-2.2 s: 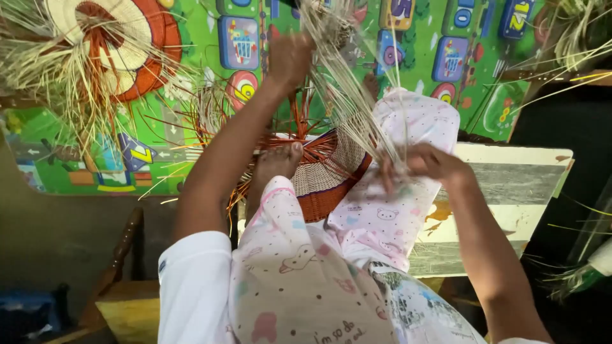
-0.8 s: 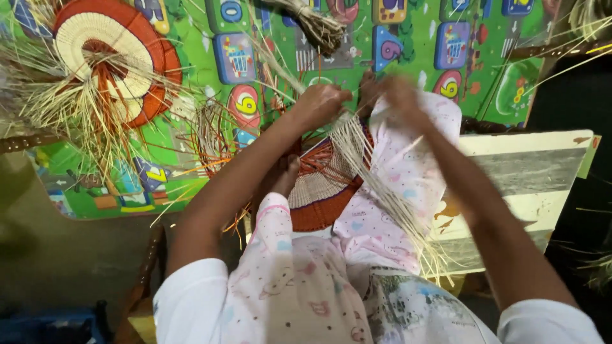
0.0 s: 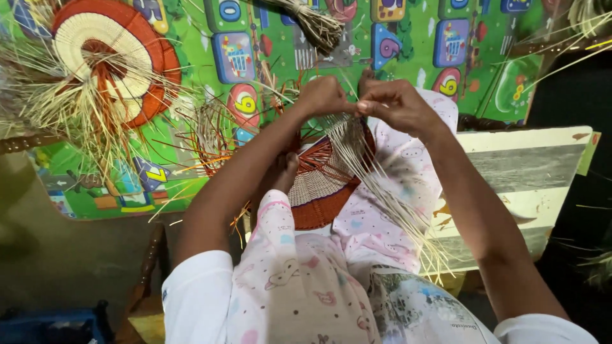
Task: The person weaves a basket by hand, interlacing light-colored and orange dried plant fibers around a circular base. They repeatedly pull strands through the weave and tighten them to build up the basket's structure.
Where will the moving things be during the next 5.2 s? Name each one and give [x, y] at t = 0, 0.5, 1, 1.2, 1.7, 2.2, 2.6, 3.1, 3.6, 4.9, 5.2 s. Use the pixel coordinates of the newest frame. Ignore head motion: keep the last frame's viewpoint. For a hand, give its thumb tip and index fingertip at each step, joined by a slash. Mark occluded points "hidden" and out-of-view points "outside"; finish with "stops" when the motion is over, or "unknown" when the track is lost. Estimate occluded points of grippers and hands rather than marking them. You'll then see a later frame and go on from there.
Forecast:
orange and cream woven basket base: [320, 180] [322, 178] [321, 181] [320, 180] [320, 178] [320, 180] [320, 180] [311, 182] [304, 181] [308, 183] [305, 187]
bunch of pale weaving fibers: [350, 140] [350, 138] [351, 139] [350, 139] [348, 138] [350, 139] [352, 144] [349, 139] [346, 151] [347, 145] [341, 147]
left hand: [354, 110]/[343, 110] [346, 106]/[344, 102] [343, 96]/[335, 104] [349, 101]/[344, 108] [343, 108]/[336, 99] [346, 111]/[333, 106] [358, 117]/[366, 103] [307, 149]/[308, 153] [313, 141]/[311, 139] [314, 158]/[316, 150] [295, 152]/[300, 147]
right hand: [356, 107]/[356, 113] [362, 103]/[355, 106] [347, 102]/[351, 117] [368, 86]/[364, 87] [347, 105]/[344, 108] [358, 76]/[363, 94] [418, 5]/[418, 11] [362, 114]/[363, 111] [323, 133]/[319, 131] [321, 127]/[324, 124] [318, 113]/[319, 96]

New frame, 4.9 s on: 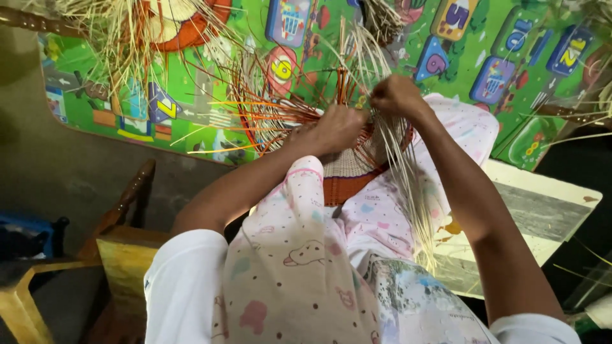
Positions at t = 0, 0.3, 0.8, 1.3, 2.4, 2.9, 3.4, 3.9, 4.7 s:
bunch of pale weaving fibers: [390, 129] [391, 126] [391, 127] [390, 128] [389, 123] [392, 116] [395, 114] [387, 77] [384, 75]
left hand: [355, 131]/[359, 124] [338, 119]/[344, 116] [345, 119]/[349, 117] [347, 132]/[351, 129] [357, 128]/[365, 113] [385, 72]/[387, 83] [367, 107]/[363, 113] [369, 115]/[368, 112] [376, 119]/[373, 114]
right hand: [370, 104]/[372, 103] [383, 84]/[388, 69] [388, 101]/[390, 106] [388, 115]/[377, 115] [369, 107]/[377, 109] [401, 90]/[404, 99] [389, 118]/[377, 116] [376, 111]/[380, 110] [385, 120]/[390, 112]

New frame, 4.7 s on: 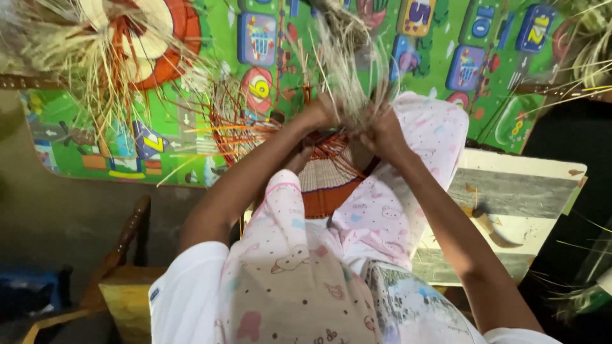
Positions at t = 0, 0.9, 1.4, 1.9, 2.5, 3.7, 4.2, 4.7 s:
bunch of pale weaving fibers: [349, 88] [346, 85] [348, 81] [345, 83] [349, 80] [349, 75] [355, 74] [354, 74]
left hand: [349, 131]/[346, 126] [347, 121]/[339, 121] [357, 121]/[351, 118] [351, 118]/[347, 111] [361, 112]/[354, 115] [364, 114]/[353, 117] [371, 117]/[364, 112] [357, 114]/[362, 112]
right hand: [357, 130]/[361, 123] [354, 124]/[365, 119] [359, 120]/[365, 118] [355, 123]/[364, 121] [363, 115]/[368, 108] [365, 98]/[369, 97] [361, 92]/[368, 95] [368, 96]/[375, 96]

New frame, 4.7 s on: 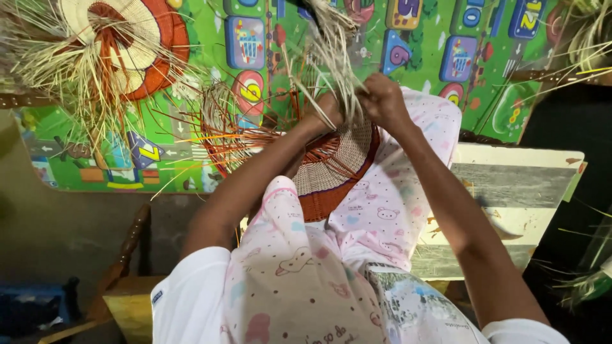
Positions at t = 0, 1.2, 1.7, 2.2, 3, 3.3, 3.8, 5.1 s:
bunch of pale weaving fibers: [340, 76] [339, 75] [341, 73] [351, 79] [355, 127] [359, 128] [355, 136] [357, 133]
left hand: [347, 116]/[352, 113] [355, 111]/[345, 111] [357, 110]/[346, 107] [351, 108]/[345, 110] [280, 7]/[281, 34] [315, 29]/[308, 7] [349, 100]/[346, 103] [349, 102]/[345, 95]
right hand: [356, 97]/[363, 98] [351, 99]/[358, 87] [356, 97]/[359, 94] [364, 91]/[360, 92] [418, 264]/[426, 267] [428, 288]/[423, 291] [362, 106]/[360, 111] [357, 96]/[362, 110]

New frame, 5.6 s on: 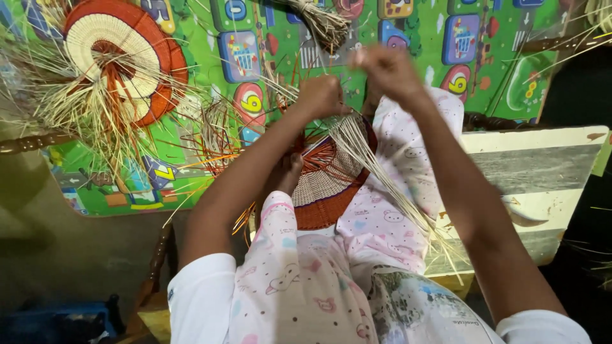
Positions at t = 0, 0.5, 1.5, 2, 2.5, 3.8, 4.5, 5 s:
bunch of pale weaving fibers: [351, 139] [351, 138] [352, 135] [361, 135] [362, 138] [341, 104] [332, 95] [334, 88]
left hand: [352, 112]/[334, 110] [355, 109]/[336, 110] [345, 110]/[341, 97] [318, 160]/[321, 160] [263, 187]/[267, 190] [335, 136]/[333, 131] [339, 132]/[329, 126] [343, 133]/[336, 123]
right hand: [354, 55]/[350, 63] [369, 53]/[356, 58] [367, 64]/[351, 75] [361, 108]/[363, 107] [366, 116]/[367, 117] [338, 98]/[342, 96] [380, 86]/[383, 87] [335, 109]/[343, 105]

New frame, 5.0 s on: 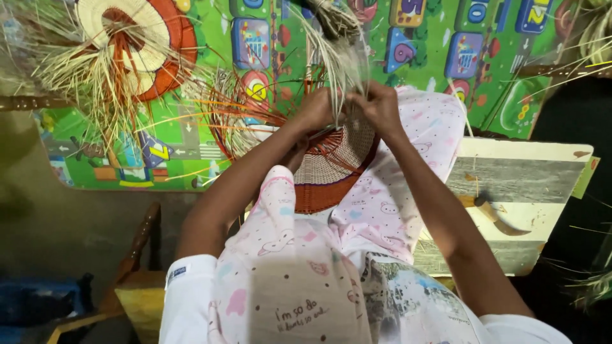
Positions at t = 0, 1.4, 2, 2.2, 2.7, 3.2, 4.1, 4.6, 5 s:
bunch of pale weaving fibers: [344, 76] [342, 72] [343, 68] [344, 76] [343, 81] [347, 82] [337, 82] [336, 82] [330, 77]
left hand: [348, 121]/[342, 111] [343, 120]/[338, 112] [346, 122]/[339, 112] [339, 118]/[336, 111] [348, 114]/[345, 110] [356, 115]/[351, 101] [352, 111]/[349, 107] [354, 108]/[351, 104] [358, 105]/[351, 101]
right hand: [343, 97]/[351, 94] [349, 107]/[351, 102] [334, 101]/[348, 93] [344, 126]/[349, 111] [355, 105]/[356, 102] [352, 116]/[354, 114] [342, 103]/[350, 94] [352, 107]/[358, 102] [351, 98]/[353, 94]

